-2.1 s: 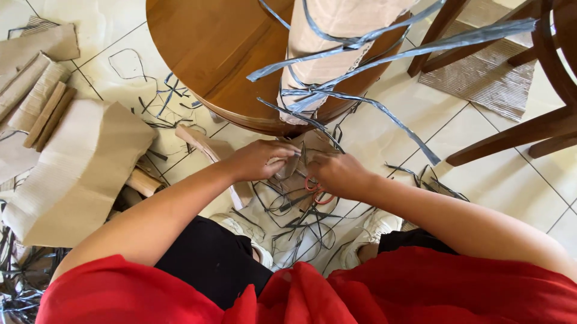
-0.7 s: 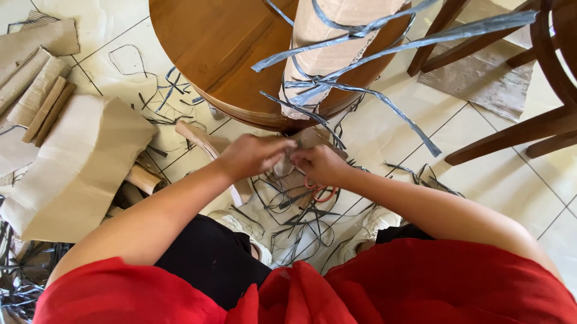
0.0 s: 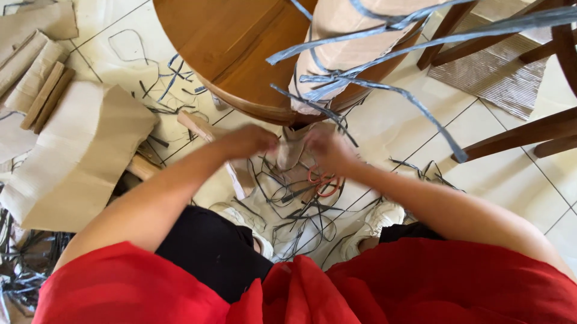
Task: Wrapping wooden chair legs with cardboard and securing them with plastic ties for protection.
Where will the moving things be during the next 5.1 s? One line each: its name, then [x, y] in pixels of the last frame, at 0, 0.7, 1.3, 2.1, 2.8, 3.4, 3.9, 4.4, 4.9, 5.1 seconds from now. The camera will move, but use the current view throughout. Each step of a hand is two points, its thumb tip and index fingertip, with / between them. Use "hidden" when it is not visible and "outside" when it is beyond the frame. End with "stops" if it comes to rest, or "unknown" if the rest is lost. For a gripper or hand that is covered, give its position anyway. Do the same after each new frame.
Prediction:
dark blue-gray plastic tie: [292, 140] [297, 142] [299, 148] [293, 140] [293, 140] [289, 142] [289, 141] [305, 131] stops
left hand: [272, 146]/[278, 150] [285, 155]/[285, 152] [290, 149]/[299, 147] [286, 145]/[290, 141] [289, 153]/[283, 125] [288, 152]/[277, 133] [285, 148]/[279, 131] [279, 153]/[273, 138] [265, 165]/[258, 156] [260, 169]/[255, 159]
right hand: [307, 145]/[312, 151] [317, 156]/[308, 152] [305, 170]/[298, 166] [299, 145]/[298, 144] [297, 146]/[299, 146] [297, 151]/[293, 147] [300, 151]/[295, 145] [339, 145]/[339, 142] [313, 173]/[320, 168] [338, 144]/[339, 137]

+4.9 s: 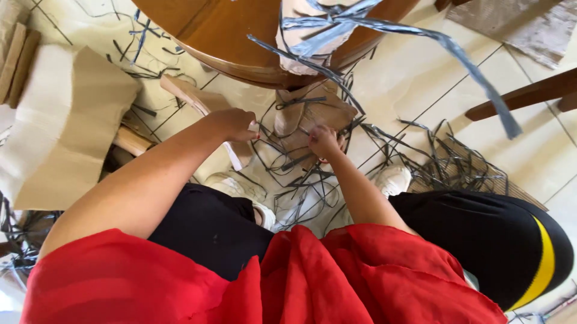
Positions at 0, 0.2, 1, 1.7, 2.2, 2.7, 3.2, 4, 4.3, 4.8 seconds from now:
thin black plastic tie: hidden hidden hidden [286, 126] [277, 130] [284, 130] [282, 131] [275, 133] stops
left hand: [258, 135]/[249, 124] [252, 139]/[247, 128] [273, 110]/[275, 96] [270, 138]/[269, 137] [270, 132]/[284, 131] [272, 128]/[279, 133] [272, 143]/[275, 145] [260, 151]/[264, 151] stops
right hand: [310, 141]/[317, 135] [337, 109]/[337, 101] [291, 92]/[297, 88] [287, 136]/[286, 128] [272, 137]/[272, 136] [288, 134]/[283, 126] [281, 125]/[282, 129] [287, 126]/[284, 121] [291, 128]/[291, 123] [292, 127]/[289, 127]

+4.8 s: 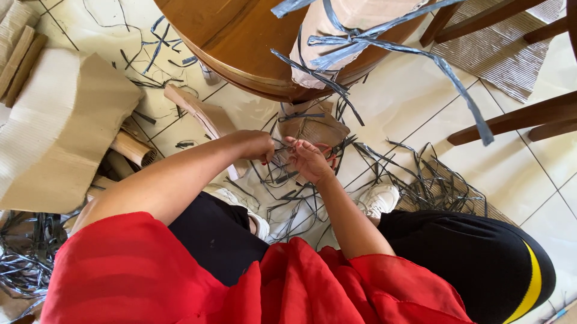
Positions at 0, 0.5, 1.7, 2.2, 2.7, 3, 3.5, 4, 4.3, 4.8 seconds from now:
thin black plastic tie: [282, 147] [279, 148] [281, 140] [283, 148] [282, 134] [284, 134] [300, 135] [301, 134] [295, 138] [297, 129]
left hand: [263, 163]/[267, 166] [265, 164]/[270, 166] [262, 162]/[265, 165] [255, 142]/[255, 147] [245, 117]/[240, 123] [250, 130]/[250, 127] [284, 137]/[282, 139] [290, 136]/[288, 134] [286, 135]/[282, 133] [287, 138]/[284, 132]
right hand: [297, 141]/[294, 141] [285, 143]/[285, 147] [291, 149]/[291, 138] [314, 145]/[311, 132] [313, 140]/[312, 148] [316, 142]/[318, 144] [320, 140]/[321, 142] [322, 142]/[323, 139] [303, 162]/[301, 163] [327, 149]/[333, 146]

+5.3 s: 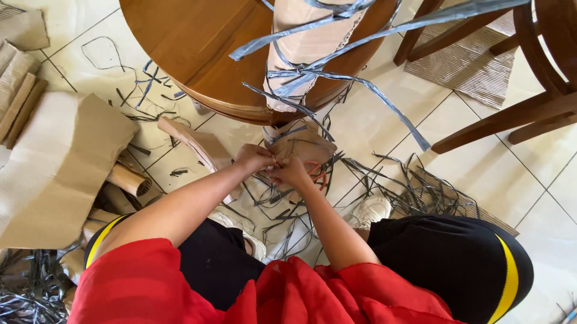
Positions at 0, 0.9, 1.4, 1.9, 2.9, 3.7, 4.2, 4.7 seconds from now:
left hand: [276, 161]/[269, 156] [275, 161]/[273, 160] [271, 163]/[270, 164] [272, 159]/[274, 159] [274, 161]/[271, 167] [272, 169]/[271, 166] [253, 150]/[254, 150] [218, 149]/[220, 144]
right hand: [270, 174]/[276, 172] [277, 160]/[276, 159] [282, 161]/[286, 152] [280, 163]/[287, 148] [277, 167]/[282, 153] [278, 166]/[282, 155] [312, 156]/[310, 155] [303, 188]/[299, 174]

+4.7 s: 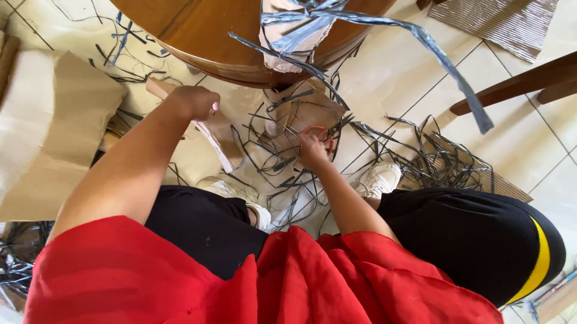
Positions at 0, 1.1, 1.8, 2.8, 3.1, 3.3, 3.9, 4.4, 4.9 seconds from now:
red-handled scissors: [317, 141] [354, 135] stops
thin black plastic tie: hidden hidden hidden hidden [275, 176] [271, 177] [295, 158] [281, 142] [291, 143]
left hand: [211, 113]/[213, 107] [224, 115]/[228, 109] [265, 89]/[259, 96] [240, 101]/[236, 105] [236, 137]/[237, 133] [241, 162]/[235, 160] [279, 167]/[281, 167] [276, 141]/[270, 139] [285, 143]/[284, 140]
right hand: [303, 154]/[299, 139] [323, 115]/[325, 115] [317, 81]/[319, 79] [299, 114]/[300, 117] [302, 136]/[304, 132] [288, 141]/[286, 135] [277, 148]/[283, 153] [283, 151]/[288, 156] [296, 156]/[299, 150]

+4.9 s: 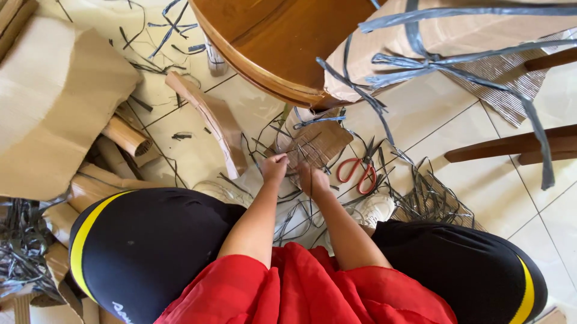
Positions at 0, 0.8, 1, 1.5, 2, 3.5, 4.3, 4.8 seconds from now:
thin black plastic tie: [296, 160] [292, 159] [295, 157] [295, 155] [296, 157] [297, 149] [299, 149] [291, 150]
right hand: [298, 174]/[301, 168] [287, 154]/[292, 154] [291, 153]/[298, 154] [294, 154]/[295, 154] [307, 151]/[304, 156] [301, 152]/[302, 152] [319, 140]/[331, 137] [290, 155]/[291, 151]

